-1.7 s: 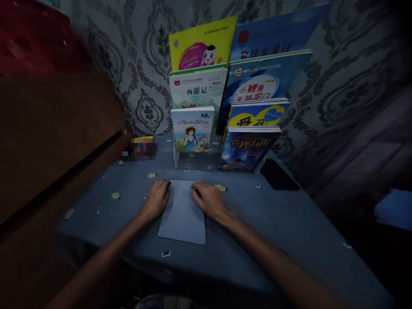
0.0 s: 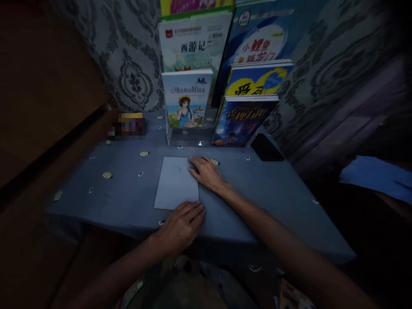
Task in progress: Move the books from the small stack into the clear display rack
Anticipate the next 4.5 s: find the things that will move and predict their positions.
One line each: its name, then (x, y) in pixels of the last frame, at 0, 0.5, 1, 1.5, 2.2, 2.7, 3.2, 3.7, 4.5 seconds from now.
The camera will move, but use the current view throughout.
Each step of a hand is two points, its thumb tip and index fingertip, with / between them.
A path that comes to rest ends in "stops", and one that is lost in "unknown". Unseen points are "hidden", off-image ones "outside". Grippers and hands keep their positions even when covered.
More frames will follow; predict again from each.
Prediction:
gray-blue notebook: (177, 183) (171, 185) (172, 186) (173, 186) (173, 192) (177, 186) (178, 189) stops
left hand: (201, 223)/(208, 214) (184, 203)/(177, 197) (177, 197)/(178, 201) (178, 194)/(177, 201) (164, 180)/(163, 173) (183, 205)/(183, 194) (184, 209)/(186, 199) (174, 184)/(176, 170) (175, 183)/(177, 170)
right hand: (190, 169)/(188, 160) (198, 159)/(193, 158) (205, 153)/(198, 154) (204, 154)/(196, 158) (194, 168)/(191, 171) (190, 175)/(186, 169) (187, 183)/(185, 170) (178, 180)/(172, 168) (195, 196)/(190, 180)

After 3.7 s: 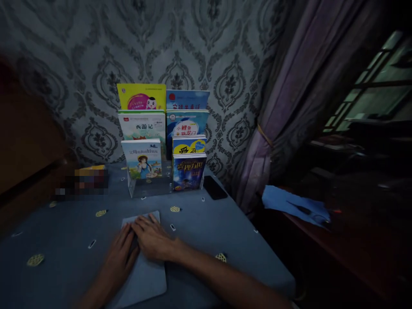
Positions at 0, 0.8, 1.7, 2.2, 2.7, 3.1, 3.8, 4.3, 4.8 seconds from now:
left hand: (134, 247)/(136, 227) (135, 245)/(138, 227) (152, 292)/(159, 261) (127, 252)/(129, 230) (157, 230)/(159, 215) (133, 235)/(137, 218) outside outside/(164, 294) outside/(164, 290)
right hand: (137, 242)/(131, 226) (155, 259)/(150, 237) (164, 300)/(147, 289) (165, 298)/(149, 287) (166, 297)/(148, 285) (165, 298)/(149, 288) (162, 301)/(150, 293) (162, 288)/(151, 287) (144, 236)/(141, 222)

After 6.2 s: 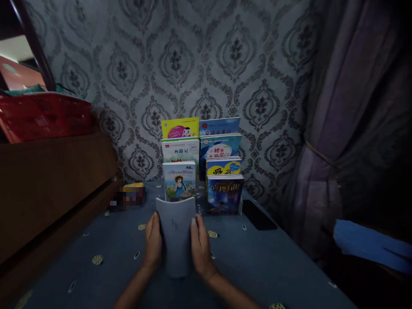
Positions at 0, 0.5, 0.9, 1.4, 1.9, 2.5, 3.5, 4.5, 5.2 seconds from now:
gray-blue notebook: (176, 235) (173, 242) (173, 210) (181, 169) (180, 173) (180, 180) stops
red and black folk culture book: (127, 199) (127, 199) (127, 199) (127, 199) (127, 199) (127, 199) (127, 199) (128, 204) (138, 235)
left hand: (154, 214)/(162, 212) (154, 234)/(158, 238) (160, 205)/(162, 203) (165, 168)/(170, 164) (167, 171)/(169, 171) (167, 178)/(167, 175) (164, 184)/(165, 180) (137, 212)/(137, 204) (143, 255)/(147, 241)
right hand: (189, 228)/(190, 210) (190, 241)/(186, 237) (190, 211)/(189, 217) (195, 171)/(190, 169) (192, 175)/(191, 177) (193, 184)/(192, 178) (192, 187)/(192, 177) (180, 238)/(173, 233) (178, 237)/(172, 231)

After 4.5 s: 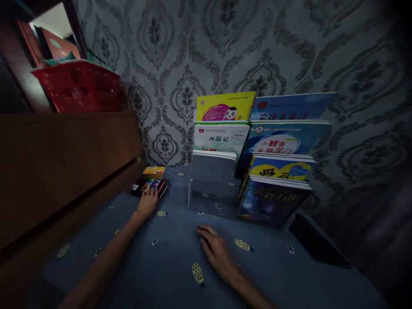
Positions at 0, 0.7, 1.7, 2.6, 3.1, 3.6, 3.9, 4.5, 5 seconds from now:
red and black folk culture book: (149, 187) (158, 223) (193, 261) (191, 263) (192, 253) (190, 257) stops
left hand: (158, 197)/(158, 190) (161, 244)/(165, 231) (165, 247)/(171, 242) (153, 261)/(163, 252) (149, 271)/(159, 262) (149, 272)/(158, 262) (151, 270)/(158, 264) (217, 304)/(229, 298) (163, 286)/(173, 275)
right hand: (202, 239)/(194, 230) (201, 239)/(194, 230) (202, 245)/(193, 236) (202, 247)/(193, 236) (155, 247)/(153, 234) (186, 252)/(190, 233) (225, 266)/(215, 247) (228, 269)/(217, 248) (223, 268)/(215, 249)

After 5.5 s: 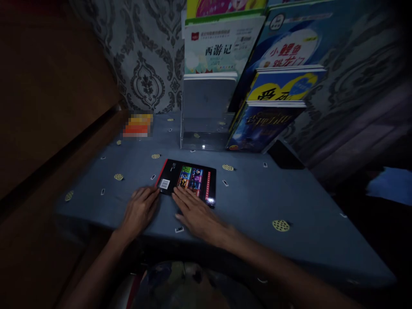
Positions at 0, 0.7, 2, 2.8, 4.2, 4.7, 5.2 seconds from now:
red and black folk culture book: (187, 182) (194, 204) (197, 191) (196, 191) (198, 190) (192, 189) (189, 189)
left hand: (157, 199)/(163, 191) (194, 251)/(197, 204) (174, 173)/(176, 168) (180, 173)/(182, 166) (216, 224)/(225, 215) (211, 208)/(204, 201) (208, 198)/(203, 197)
right hand: (175, 216)/(169, 195) (216, 251)/(207, 226) (215, 181)/(215, 184) (212, 173)/(204, 162) (217, 168)/(208, 159) (224, 162)/(216, 156) (220, 164)/(212, 162)

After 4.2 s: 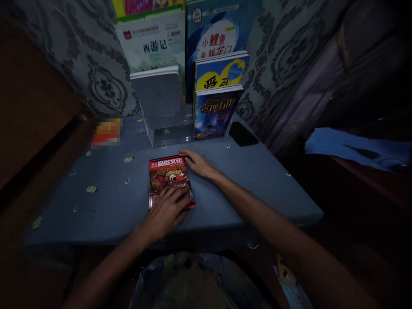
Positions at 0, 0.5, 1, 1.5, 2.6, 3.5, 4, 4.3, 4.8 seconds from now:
red and black folk culture book: (171, 183) (164, 183) (163, 184) (163, 184) (160, 187) (162, 188) (162, 191) (167, 180) (157, 188)
left hand: (188, 209)/(195, 200) (182, 196)/(176, 191) (178, 188)/(175, 188) (178, 187)/(175, 188) (166, 213)/(170, 199) (152, 201)/(158, 191) (146, 173)/(149, 171) (147, 165)/(150, 167) (146, 162)/(147, 160)
right hand: (186, 159)/(177, 152) (189, 152)/(183, 148) (186, 154)/(180, 154) (190, 147)/(185, 151) (178, 168)/(174, 162) (169, 207)/(164, 180) (172, 199)/(170, 176) (179, 168)/(181, 158) (166, 171)/(167, 167)

